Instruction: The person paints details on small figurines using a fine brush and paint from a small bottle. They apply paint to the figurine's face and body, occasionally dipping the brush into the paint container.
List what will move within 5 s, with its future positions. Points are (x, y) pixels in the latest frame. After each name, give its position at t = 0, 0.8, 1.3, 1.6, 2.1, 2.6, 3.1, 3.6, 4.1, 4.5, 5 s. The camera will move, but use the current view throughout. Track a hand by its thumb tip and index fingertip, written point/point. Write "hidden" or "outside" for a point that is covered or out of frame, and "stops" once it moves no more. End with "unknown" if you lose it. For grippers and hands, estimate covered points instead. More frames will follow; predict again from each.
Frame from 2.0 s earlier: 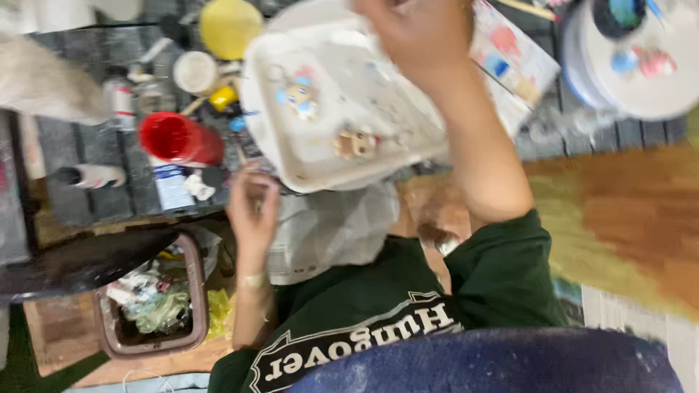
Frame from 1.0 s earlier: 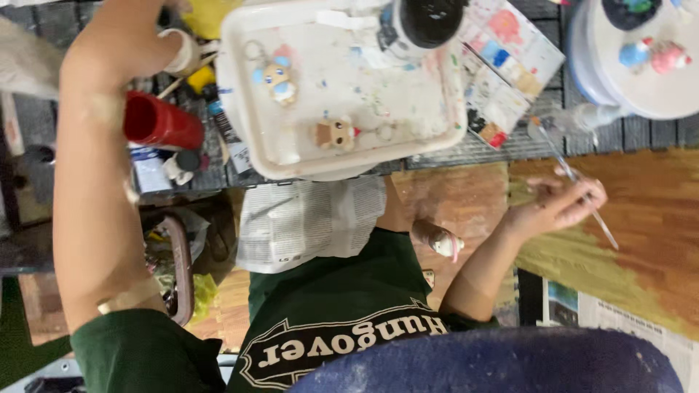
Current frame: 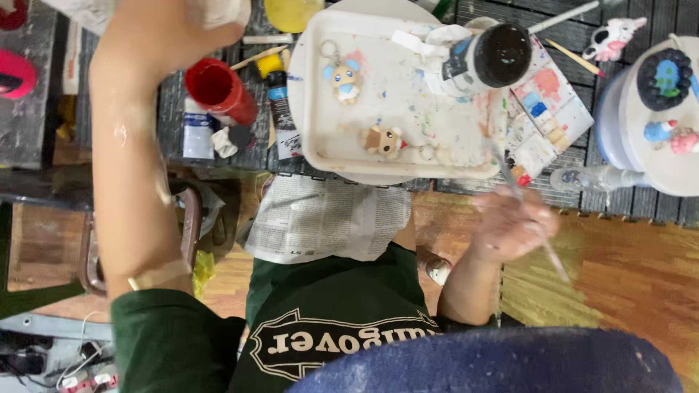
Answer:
fine paintbrush with long silver handle: (526, 210) (216, 95) (227, 89) (207, 89) (220, 66) (224, 69) (226, 73) (232, 80) (227, 70) (242, 67) (231, 54)
white round screw lid: (224, 11) (208, 96) (218, 99) (210, 98) (211, 96) (219, 90) (216, 90) (217, 85) (213, 85) (220, 87) (219, 83)
left hand: (215, 44)/outside (239, 116)/(179, 71) (240, 133)/(202, 75) (240, 115)/(210, 69) (243, 121)/(224, 75) (253, 124)/(219, 71) (248, 113)/(219, 70) (246, 112)/(218, 66) (250, 113)/(218, 64) (249, 111)/(221, 69) (249, 113)/(223, 75)
right hand: (532, 222)/(528, 210) (207, 126)/(197, 79) (216, 129)/(207, 79) (192, 114)/(195, 78) (197, 115)/(205, 72) (192, 108)/(216, 62) (203, 119)/(214, 57) (209, 112)/(218, 59) (218, 113)/(220, 63) (221, 111)/(232, 67) (209, 101)/(226, 67)

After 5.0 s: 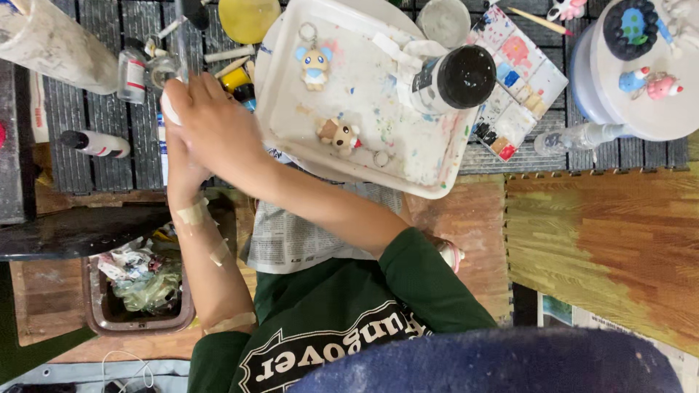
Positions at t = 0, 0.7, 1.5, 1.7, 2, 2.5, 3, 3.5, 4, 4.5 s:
fine paintbrush with long silver handle: (183, 71) (192, 80) (204, 80) (206, 77) (221, 77) (574, 197) (557, 182) (559, 178) (561, 176) (546, 173)
white round screw lid: (178, 103) (181, 103) (187, 98) (184, 97) (195, 97) (189, 101) stops
left hand: (218, 126)/(184, 92) (225, 121)/(190, 84) (231, 119)/(195, 81) (231, 118)/(191, 77) (227, 109)/(196, 76) (269, 161)/(235, 142) (312, 180)/(309, 163) (317, 184)/(317, 168) stops
right hand: (171, 122)/(180, 86) (169, 119)/(185, 83) (186, 117)/(192, 72) (180, 120)/(195, 74) (186, 129)/(201, 63) (580, 213)/(575, 202) (555, 168)/(550, 167) (552, 164)/(548, 163) (568, 170)/(561, 169) (561, 174)/(553, 168)

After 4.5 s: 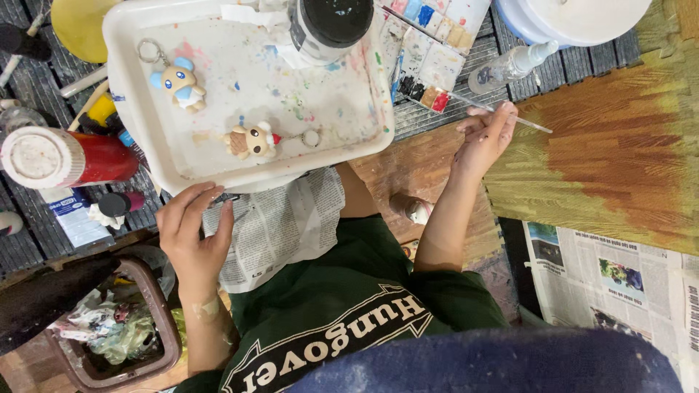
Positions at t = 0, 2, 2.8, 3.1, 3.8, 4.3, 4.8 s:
fine paintbrush with long silver handle: (494, 110) hidden (328, 121) (304, 106) (313, 106) (323, 108) (380, 127)
white paint-stained tray: (248, 87) (193, 80) (247, 93) (244, 88) (249, 90) (244, 86) (231, 61)
left hand: (228, 203)/(216, 190) (185, 157)/(169, 136) (248, 67)/(254, 30) (259, 70)/(264, 30) (264, 58)/(266, 39) (265, 61)/(267, 48) (204, 53)/(208, 17)
right hand: (509, 107)/(501, 102) outside (315, 106)/(310, 93) (308, 120)/(300, 105) (322, 127)/(310, 109) (338, 136)/(324, 120) (407, 139)/(396, 139)

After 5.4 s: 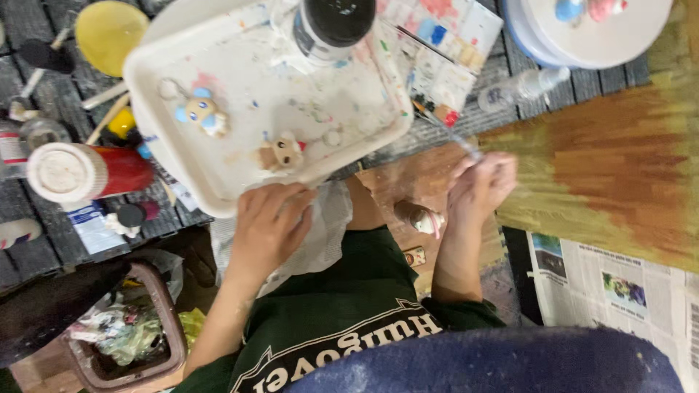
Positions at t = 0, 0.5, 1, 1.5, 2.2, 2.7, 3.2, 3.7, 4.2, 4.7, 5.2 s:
fine paintbrush with long silver handle: (472, 152) (496, 137) (498, 134) (522, 141) (402, 158) (384, 175) (388, 176) (390, 177) (388, 175) (388, 173) (396, 173)
white paint-stained tray: (269, 100) (278, 112) (277, 108) (280, 101) (271, 102) (264, 106) stops
left hand: (306, 214)/(310, 194) (283, 225)/(281, 205) (277, 221)/(275, 202) (271, 218)/(268, 200) (278, 214)/(271, 198) stops
right hand: (489, 159)/(491, 164) (505, 137)/(502, 136) (504, 129)/(497, 129) (524, 152)/(521, 142) (376, 160)/(372, 148) (367, 173)/(366, 156) (369, 171)/(366, 157) (369, 172)/(366, 159) (367, 171)/(366, 157) (369, 169)/(366, 156) (372, 167)/(369, 157)

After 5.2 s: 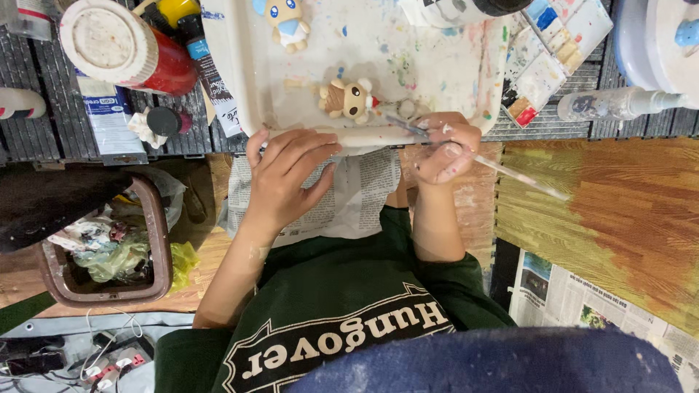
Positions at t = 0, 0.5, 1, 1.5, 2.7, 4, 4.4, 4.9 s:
fine paintbrush with long silver handle: (472, 155) (469, 150) (471, 147) (473, 144) (471, 149) (489, 141) (492, 141) (499, 140)
left hand: (331, 166)/(334, 150) (331, 166)/(335, 150) (332, 166)/(335, 150) (332, 166)/(336, 150) (332, 165)/(335, 151) (321, 147)/(328, 138) stops
right hand: (449, 142)/(443, 130) (448, 140)/(444, 127) (448, 137)/(444, 122) (451, 136)/(445, 121) (447, 137)/(448, 125) (448, 131)/(450, 121) (452, 134)/(456, 117) (460, 134)/(455, 119)

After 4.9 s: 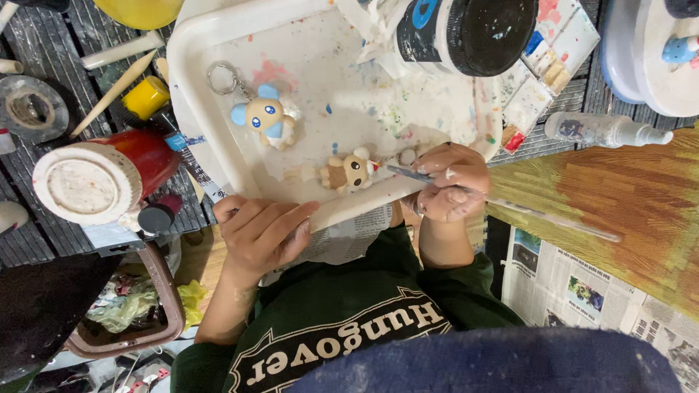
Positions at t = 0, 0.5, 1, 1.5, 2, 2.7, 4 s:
fine paintbrush with long silver handle: (491, 200) (514, 208) (546, 188) (549, 202) (503, 191) (502, 176) (505, 169)
white paint-stained tray: (333, 100) (333, 102) (339, 111) (332, 121) (339, 109) (339, 99) (338, 109)
left hand: (305, 215)/(311, 205) (303, 214)/(307, 208) (276, 237)/(264, 232) (263, 249)/(242, 236) (282, 239)/(263, 221) (276, 245)/(271, 237) (247, 234)/(233, 220)
right hand: (450, 195)/(444, 173) (480, 194)/(476, 186) (562, 195)/(550, 174) (550, 191)/(546, 187) (495, 175)/(491, 179) (489, 166)/(489, 163) (489, 150)/(484, 146)

